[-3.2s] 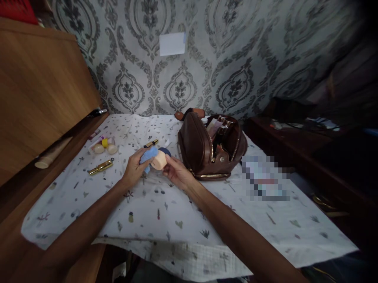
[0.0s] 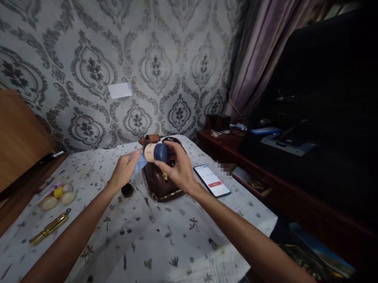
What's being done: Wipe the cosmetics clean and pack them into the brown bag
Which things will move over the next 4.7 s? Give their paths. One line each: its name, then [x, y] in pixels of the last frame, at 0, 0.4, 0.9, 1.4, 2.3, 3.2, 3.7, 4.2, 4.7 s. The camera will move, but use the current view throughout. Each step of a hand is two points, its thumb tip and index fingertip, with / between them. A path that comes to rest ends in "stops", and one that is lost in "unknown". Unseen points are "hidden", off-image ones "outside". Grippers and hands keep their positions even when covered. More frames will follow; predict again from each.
blue cleaning cloth: [139, 163] [154, 154] [153, 154] [153, 154] [143, 159] [144, 158] [144, 158] [149, 154] [149, 155]
peach jar with navy lid: [156, 153] [166, 137] [160, 146] [157, 147] hidden hidden hidden hidden [162, 152]
left hand: [138, 150]/[136, 167] [152, 151]/[160, 151] [151, 152]/[157, 154] [151, 153]/[155, 154] [143, 157]/[151, 149] [143, 157]/[151, 148] [143, 157]/[151, 148] [147, 151]/[157, 148] [146, 152]/[157, 148]
right hand: [155, 160]/[162, 143] [164, 141]/[167, 129] [162, 153]/[162, 146] [161, 153]/[159, 146] [151, 151]/[150, 148] [157, 150]/[155, 149] [156, 147]/[155, 146] [159, 145]/[156, 146] [162, 163]/[157, 162]

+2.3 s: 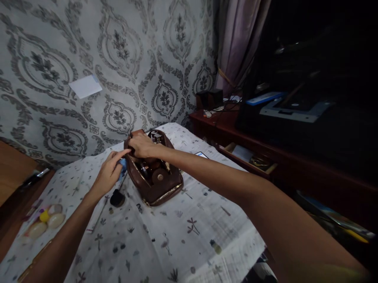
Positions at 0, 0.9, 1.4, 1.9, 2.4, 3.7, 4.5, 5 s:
blue cleaning cloth: [122, 165] [123, 164] [123, 163] [128, 158] [129, 159] [125, 160] [108, 192] [90, 200]
left hand: [121, 163]/[130, 151] [121, 163]/[130, 151] [122, 163]/[131, 150] [125, 156]/[137, 148] [124, 157]/[137, 148] [122, 159]/[134, 147] [103, 190]/[111, 183] [82, 203]/[92, 196]
right hand: [133, 152]/[131, 150] [138, 151]/[136, 150] [136, 148]/[136, 147] [139, 145]/[138, 146] [146, 164]/[141, 164] [149, 156]/[145, 162] [165, 176]/[155, 171] [143, 193]/[133, 190]

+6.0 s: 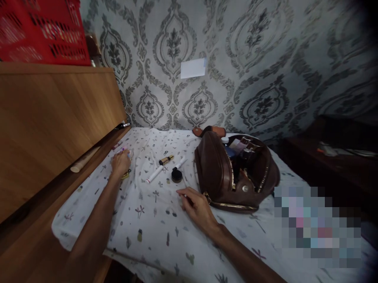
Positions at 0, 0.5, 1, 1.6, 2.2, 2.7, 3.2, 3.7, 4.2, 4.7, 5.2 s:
blue cleaning cloth: hidden hidden [119, 158] [121, 152] [161, 181] [174, 183] [172, 185] [167, 183] [161, 181] [159, 180] [165, 178]
pink and white cosmetic tube: [119, 150] [120, 151] [120, 153] [129, 148] [173, 187] [179, 189] [179, 188] [177, 187] [173, 188] [174, 188] [177, 187]
left hand: [126, 157]/[129, 153] [127, 155]/[132, 149] [122, 160]/[117, 159] [127, 153]/[125, 150] [168, 185]/[169, 182] [179, 184]/[179, 184] [177, 184]/[179, 182] [171, 185]/[174, 185] [167, 184]/[169, 184] [165, 183]/[166, 184] [170, 180]/[172, 178]
right hand: [182, 196]/[175, 195] [182, 197]/[174, 195] [182, 199]/[175, 196] [182, 198]/[174, 196] [179, 192]/[179, 183] [178, 191]/[182, 192] [179, 191]/[181, 184] [180, 193]/[181, 180] [180, 194]/[178, 182] [179, 193]/[181, 189] [182, 188]/[181, 187]

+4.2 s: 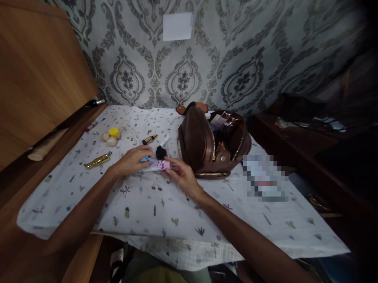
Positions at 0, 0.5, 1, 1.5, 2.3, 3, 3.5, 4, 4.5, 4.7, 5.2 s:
blue cleaning cloth: [146, 160] [143, 159] [150, 157] [158, 161] [146, 156] [212, 184] [218, 194] [217, 195] [218, 197] [216, 195] [213, 190]
pink and white cosmetic tube: [158, 165] [159, 165] [162, 164] [167, 165] [167, 163] [261, 139] [263, 143] [254, 146] [227, 155] [230, 152] [231, 152]
left hand: [152, 161]/[155, 162] [150, 161]/[151, 162] [155, 157]/[157, 156] [160, 161]/[162, 160] [156, 148]/[155, 151] [229, 174]/[225, 149] [225, 188]/[226, 169] [223, 194]/[223, 174] [223, 195]/[223, 175] [222, 194]/[223, 172] [218, 189]/[221, 166]
right hand: [165, 170]/[163, 158] [165, 168]/[166, 165] [168, 164]/[166, 163] [165, 168]/[165, 160] [178, 172]/[172, 164] [288, 154]/[285, 137] [282, 137]/[274, 133] [261, 134]/[259, 140] [222, 151]/[227, 154] [224, 155]/[231, 141] [240, 178]/[242, 170]

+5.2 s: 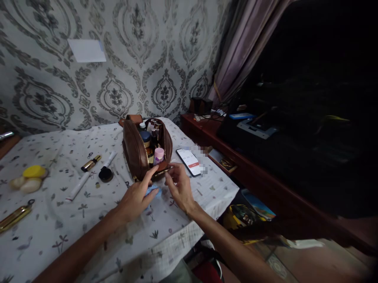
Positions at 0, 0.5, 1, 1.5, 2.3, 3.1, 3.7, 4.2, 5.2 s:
blue cleaning cloth: [153, 191] [135, 194] [107, 180] [84, 173] [101, 165] [93, 182] [97, 182] [85, 176] [85, 180]
slim white tube with black cap: [110, 160] [110, 160] [110, 160] [110, 160] [107, 159] [98, 161] [89, 169] [98, 178] [99, 181]
left hand: [156, 188]/[156, 166] [140, 190]/[145, 176] [108, 177]/[113, 177] [82, 172]/[86, 168] [104, 167]/[102, 166] [103, 174]/[102, 175] [99, 181]/[102, 179] [85, 175]/[89, 171] [88, 182]/[92, 176]
right hand: [167, 172]/[168, 165] [158, 172]/[160, 156] [132, 195]/[121, 187] [108, 180]/[103, 169] [104, 187]/[98, 182] [100, 182]/[99, 174] [103, 183]/[99, 178] [101, 184]/[102, 181] [101, 182]/[103, 178]

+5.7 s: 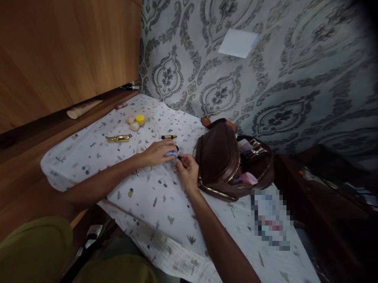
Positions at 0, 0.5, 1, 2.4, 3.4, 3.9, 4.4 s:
blue cleaning cloth: [171, 153] [162, 144] [167, 150] [160, 150] [156, 146] [156, 146] [170, 148]
slim white tube with black cap: [176, 156] [171, 153] [171, 156] [174, 154] [170, 152] [170, 152] [197, 156]
left hand: [174, 154]/[175, 154] [163, 146]/[166, 144] [171, 151]/[171, 152] [164, 155]/[168, 151] [166, 147]/[166, 147] [167, 147]/[166, 144] [185, 148]/[179, 146]
right hand: [176, 158]/[179, 158] [178, 158]/[180, 157] [175, 159]/[178, 156] [185, 154]/[186, 154] [183, 155]/[184, 156] [186, 153]/[185, 161] [214, 162]/[212, 161]

